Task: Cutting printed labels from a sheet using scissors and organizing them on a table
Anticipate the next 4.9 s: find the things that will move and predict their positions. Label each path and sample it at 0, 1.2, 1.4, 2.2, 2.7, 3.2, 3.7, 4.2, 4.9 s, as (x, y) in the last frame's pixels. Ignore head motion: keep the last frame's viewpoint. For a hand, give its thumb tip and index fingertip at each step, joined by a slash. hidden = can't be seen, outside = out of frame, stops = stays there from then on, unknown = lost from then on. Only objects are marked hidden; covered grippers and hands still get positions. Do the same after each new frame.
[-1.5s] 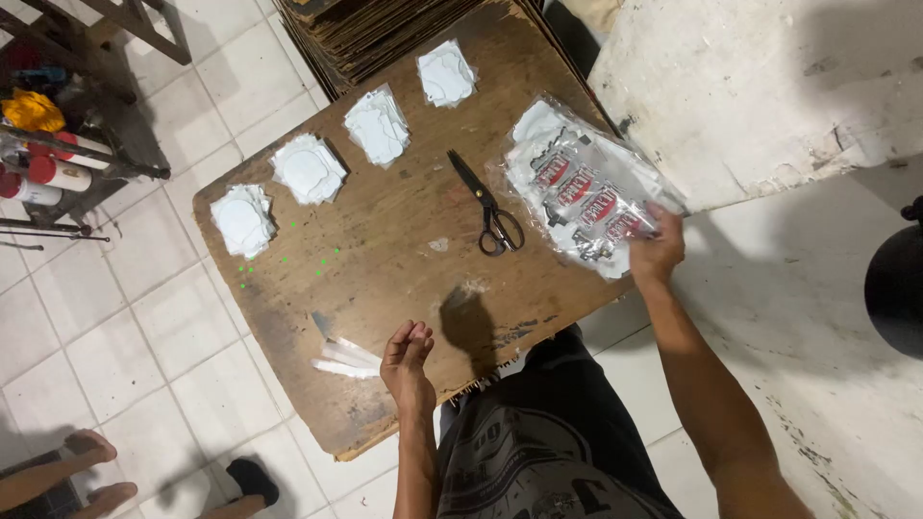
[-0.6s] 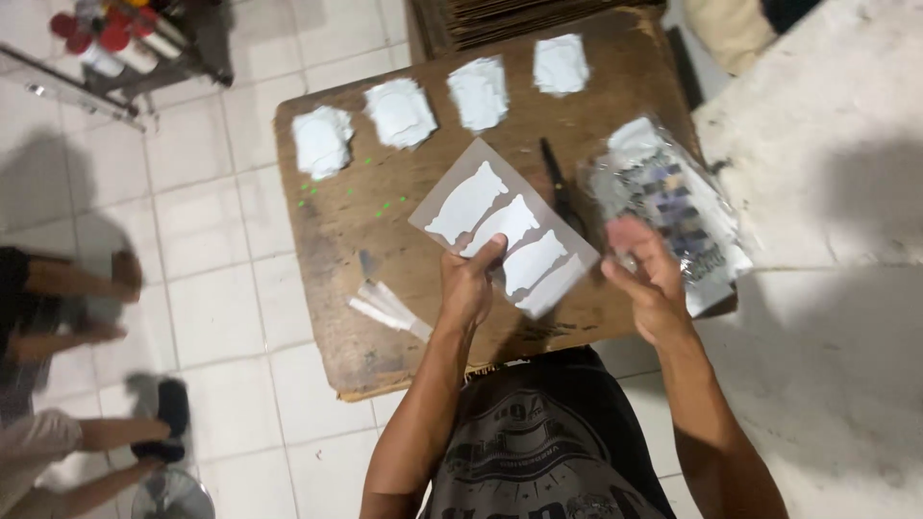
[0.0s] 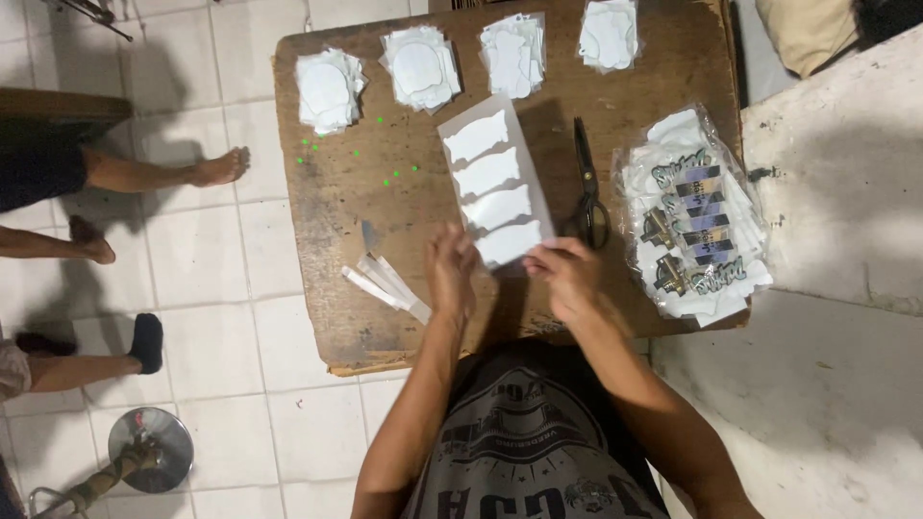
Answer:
black scissors: (588, 185) (575, 268) (539, 302) (515, 287) (511, 267) (511, 251) (510, 232) (508, 214) (504, 192)
clear sheet of red labels with white backs: (493, 183) (468, 194) (466, 193) (468, 193) (466, 195) (469, 199) (474, 200) stops
left hand: (456, 223)/(449, 223) (498, 245)/(483, 233) (497, 244)/(481, 234) (502, 244)/(486, 234) (499, 247)/(483, 236) (505, 251)/(487, 240) (505, 252)/(487, 240) (506, 256)/(490, 244) (507, 260)/(488, 247)
right hand: (535, 250)/(544, 243) (567, 297)/(588, 273) (550, 333)/(551, 317) (515, 314)/(518, 308) (513, 292)/(518, 285) (510, 274)/(514, 270) (511, 254)/(515, 252) (510, 234)/(511, 237) (507, 213)/(511, 224)

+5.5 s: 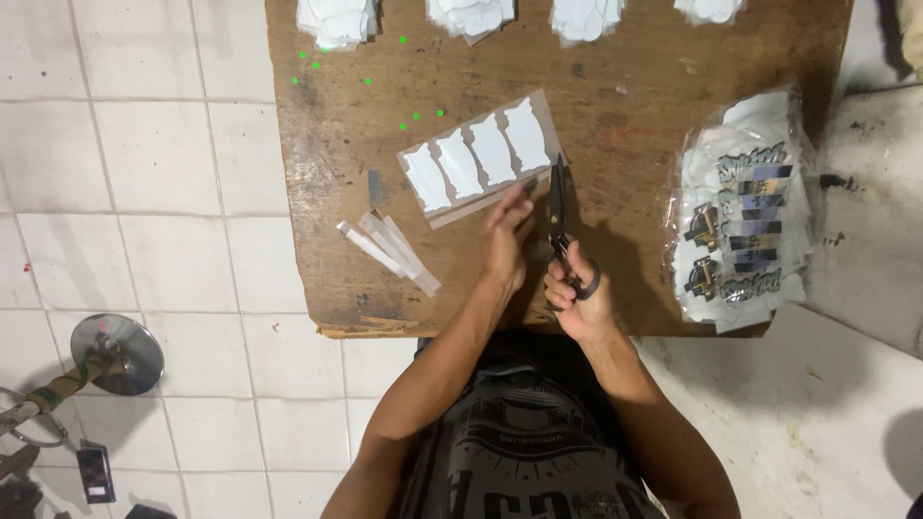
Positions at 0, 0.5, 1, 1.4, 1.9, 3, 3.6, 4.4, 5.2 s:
black scissors: (560, 228) (568, 231) (570, 226) (565, 226) (572, 193) (472, 195) (468, 241) (631, 203) (584, 242)
clear sheet of red labels with white backs: (479, 153) (488, 138) (494, 140) (493, 148) (494, 158) (228, 366) (344, 291) (521, 176) (542, 167)
long clear film strip: (473, 208) (473, 208) (473, 208) hidden hidden (437, 244) (423, 245) (405, 247) (405, 247)
short clear film strip: hidden hidden hidden hidden hidden (496, 196) (456, 250) stops
left hand: (530, 202)/(518, 183) (549, 164)/(529, 148) (557, 167)/(534, 151) (554, 176)/(532, 159) (558, 187)/(535, 169) (234, 395)/(210, 383) (380, 325)/(352, 299) (550, 194)/(529, 172) (577, 190)/(550, 167)
right hand: (578, 232)/(563, 266) (581, 245)/(569, 281) (570, 249)/(566, 248) (561, 254)/(560, 251) (571, 212)/(566, 211) (486, 234)/(494, 208) (460, 302)/(483, 256) (624, 234)/(634, 207) (595, 273)/(586, 263)

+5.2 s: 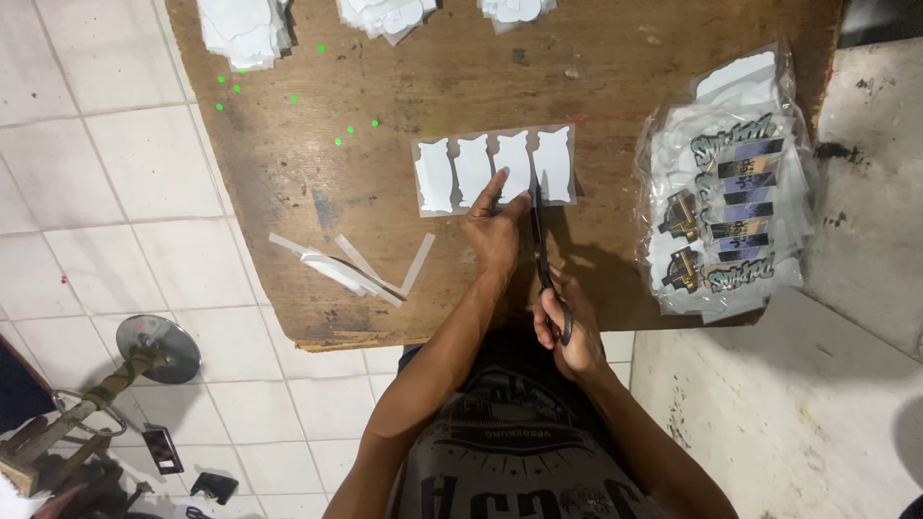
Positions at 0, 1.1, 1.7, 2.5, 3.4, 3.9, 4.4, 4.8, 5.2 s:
black scissors: (541, 252) (540, 237) (539, 215) (588, 154) (539, 266) (541, 258) (542, 249) (542, 231) (546, 202)
clear sheet of red labels with white backs: (493, 172) (494, 176) (490, 184) (494, 181) (509, 171) (514, 168) (514, 175) (516, 178) (508, 183)
left hand: (532, 194)/(503, 170) (529, 202)/(501, 176) (526, 211)/(499, 187) (534, 207)/(519, 182) (525, 196)/(499, 174) (529, 196)/(502, 174) (532, 207)/(508, 185) (532, 212)/(509, 189) (534, 218)/(509, 192)
right hand: (551, 287)/(546, 272) (539, 276)/(541, 259) (538, 243)/(540, 226) (540, 211)/(595, 169) (550, 303)/(547, 280) (538, 296)/(544, 272) (539, 283)/(544, 262) (539, 266)/(546, 245) (546, 232)/(549, 213)

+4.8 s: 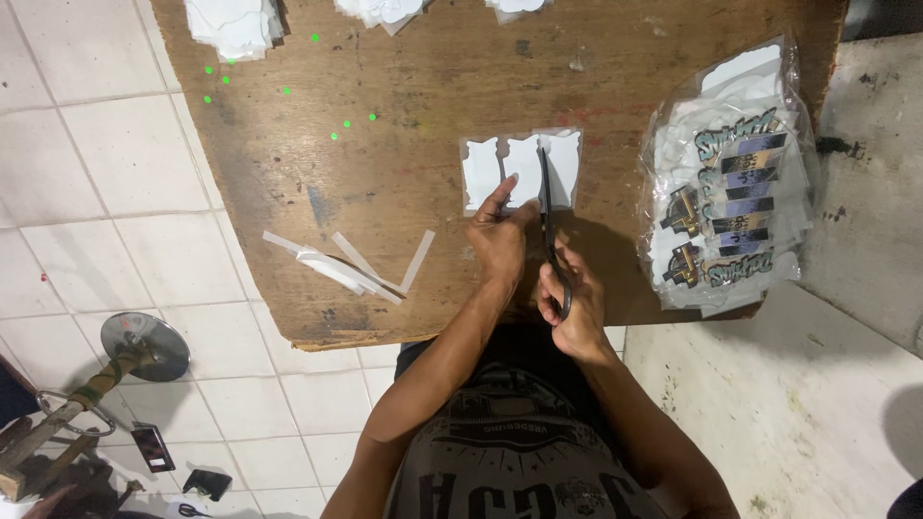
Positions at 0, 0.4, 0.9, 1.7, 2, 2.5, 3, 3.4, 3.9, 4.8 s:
black scissors: (548, 228) (552, 198) (607, 142) (546, 279) (549, 268) (549, 260) (549, 250) (551, 236) (609, 206) (627, 212)
clear sheet of red labels with white backs: (521, 173) (513, 178) (531, 171) (533, 171) (538, 171) (538, 173) (527, 176) (525, 177) (488, 197) (425, 268)
white-backed cut label: hidden hidden hidden hidden hidden hidden hidden hidden (558, 171) (551, 201)
left hand: (537, 208)/(513, 184) (540, 214)/(514, 188) (532, 205)/(513, 180) (529, 201)/(504, 177) (534, 204)/(509, 178) (540, 205)/(517, 181) (540, 209)/(515, 183) (543, 217)/(518, 189) (503, 230)/(470, 190) (445, 294)/(432, 264)
right hand: (545, 263)/(551, 241) (552, 229)/(554, 209) (564, 203)/(616, 160) (560, 316)/(553, 291) (559, 303)/(553, 280) (548, 304)/(554, 277) (548, 291)/(554, 264) (548, 274)/(555, 248) (584, 240)/(615, 214) (542, 211)/(547, 169)

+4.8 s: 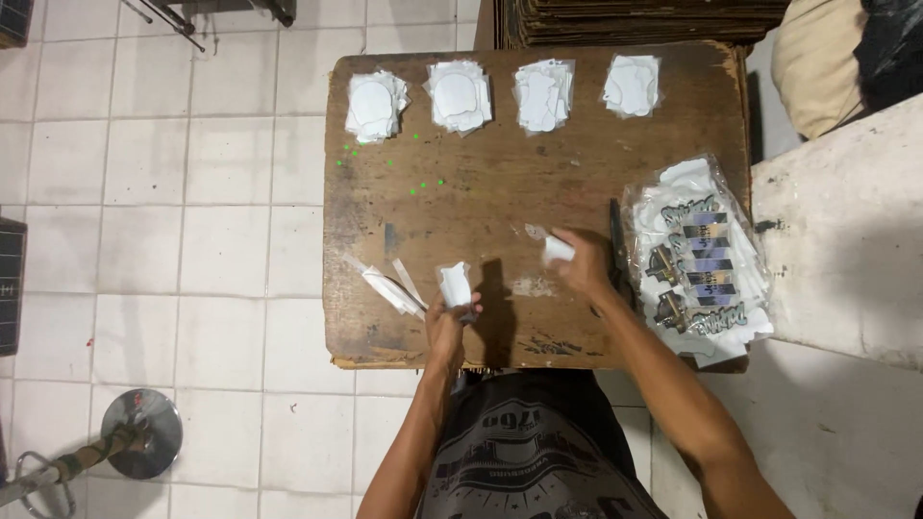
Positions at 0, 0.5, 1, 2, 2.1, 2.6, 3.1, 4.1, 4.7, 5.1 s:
clear sheet of red labels with white backs: (456, 285) (478, 240) (430, 211) (338, 183) (344, 167) (359, 147) (371, 164) (422, 147) (631, 69) (631, 86)
white-backed cut label: (555, 249) (505, 255) (467, 214) (371, 106) stops
white-backed cut label: hidden hidden hidden (379, 171) (394, 171) (412, 145) (457, 97) stops
white-backed cut label: hidden hidden hidden hidden (363, 163) (378, 143) (392, 157) (540, 93) stops
left hand: (469, 308)/(462, 285) (488, 245)/(495, 240) (469, 226)/(460, 222) (374, 174)/(361, 185) (389, 156)/(372, 164) (398, 134)/(384, 156) (407, 157)/(396, 164) (437, 146)/(444, 150) (486, 150)/(487, 151) (473, 194)/(479, 196)
right hand: (549, 263)/(553, 230) (490, 285)/(493, 231) (471, 244)/(493, 211) (388, 155)/(392, 153) (401, 167)/(405, 161) (423, 174)/(434, 123) (471, 119)/(485, 97) (552, 107)/(556, 99) (636, 101)/(638, 91) (655, 164)/(683, 147)

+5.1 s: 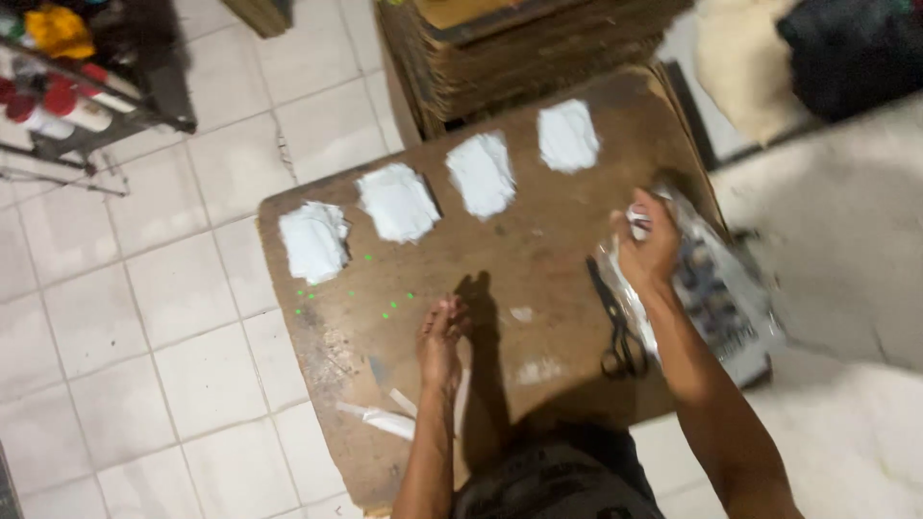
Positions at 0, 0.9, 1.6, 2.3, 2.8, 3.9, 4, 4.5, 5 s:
black scissors: (616, 320) (616, 320) (616, 320) (616, 320) (616, 320) (609, 318) (608, 316) (605, 341) (539, 376)
small sheet of purple labels with white backs: (707, 293) (690, 283) (686, 267) (774, 348) (583, 357) (481, 310) (480, 312) (500, 307) (488, 282)
left hand: (446, 304)/(452, 300) (496, 403)/(500, 390) (527, 410)/(524, 394) (530, 406)/(524, 388) (575, 381)/(571, 397) (476, 336)/(428, 330) (477, 338)/(419, 331) (495, 326)/(476, 310) (489, 302)/(468, 292)
right hand: (617, 214)/(639, 192) (708, 339)/(740, 328) (724, 307)/(739, 307) (807, 385)/(820, 385) (592, 443)/(596, 428) (611, 369)/(620, 341) (611, 366)/(620, 337) (600, 367)/(612, 338) (556, 399)/(547, 377)

